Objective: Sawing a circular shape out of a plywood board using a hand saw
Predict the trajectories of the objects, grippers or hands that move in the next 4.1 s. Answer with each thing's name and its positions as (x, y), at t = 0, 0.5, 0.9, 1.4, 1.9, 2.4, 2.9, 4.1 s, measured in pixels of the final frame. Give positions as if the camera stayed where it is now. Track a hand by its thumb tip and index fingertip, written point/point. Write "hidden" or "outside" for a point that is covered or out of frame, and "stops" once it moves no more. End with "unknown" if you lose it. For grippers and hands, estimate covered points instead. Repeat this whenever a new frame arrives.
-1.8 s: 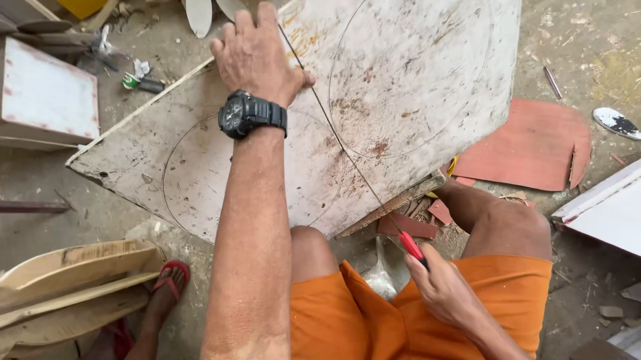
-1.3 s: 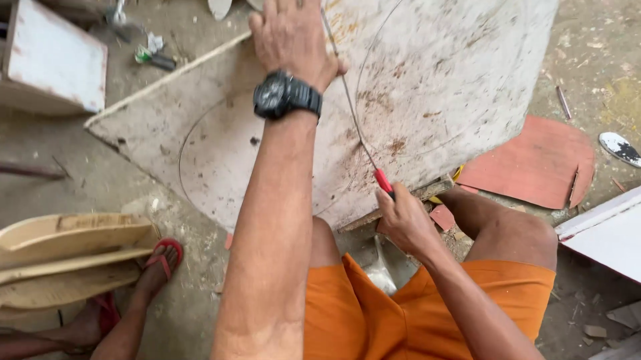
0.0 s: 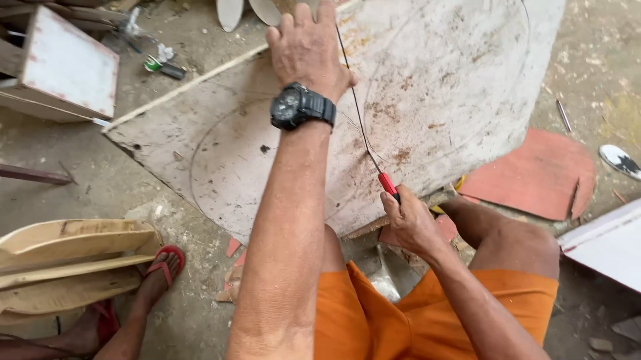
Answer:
red-handled hand saw: (383, 176) (377, 173) (403, 221) (375, 168) (378, 175) (376, 168) (401, 221) (380, 166)
white plywood board with drawn circles: (356, 115) (356, 118) (354, 118) (355, 112) (354, 116) (355, 112) (358, 114) (369, 104)
left hand: (358, 76)/(324, 8) (353, 80)/(327, 3) (356, 82)/(325, 2) (352, 79)/(328, 6) (350, 78)/(325, 4) (360, 81)/outside (362, 80)/outside (358, 79)/(326, 16)
right hand: (386, 193)/(395, 210) (376, 187)/(381, 201) (410, 250)/(419, 266) (377, 184)/(380, 197) (376, 190)/(382, 203) (376, 186)/(379, 197) (409, 255)/(414, 267) (379, 181)/(384, 195)

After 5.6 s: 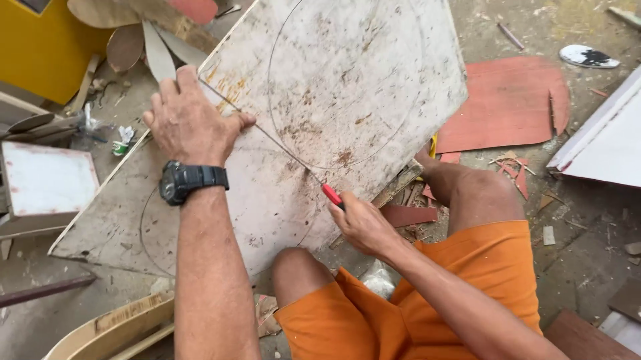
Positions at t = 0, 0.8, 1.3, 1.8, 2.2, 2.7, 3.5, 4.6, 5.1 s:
red-handled hand saw: (327, 188) (347, 210) (326, 188) (349, 206) (342, 203) (322, 185) (322, 184) (329, 189) (320, 186)
white plywood board with drawn circles: (280, 135) (283, 137) (277, 141) (278, 149) (273, 148) (273, 145) (271, 147) (271, 145) (262, 148)
left hand: (257, 115)/(191, 78) (260, 118)/(194, 74) (262, 117)/(195, 75) (260, 113)/(197, 73) (260, 118)/(192, 62) (263, 114)/(200, 68) (263, 109)/(191, 64) (263, 106)/(195, 64) (217, 100)/(200, 66)
right hand: (330, 207)/(344, 215) (358, 233)/(374, 240) (329, 204)/(345, 214) (358, 225)/(370, 233) (350, 222)/(366, 234) (324, 198)/(341, 210) (327, 201)/(342, 207) (334, 204)/(353, 218) (323, 199)/(341, 210)

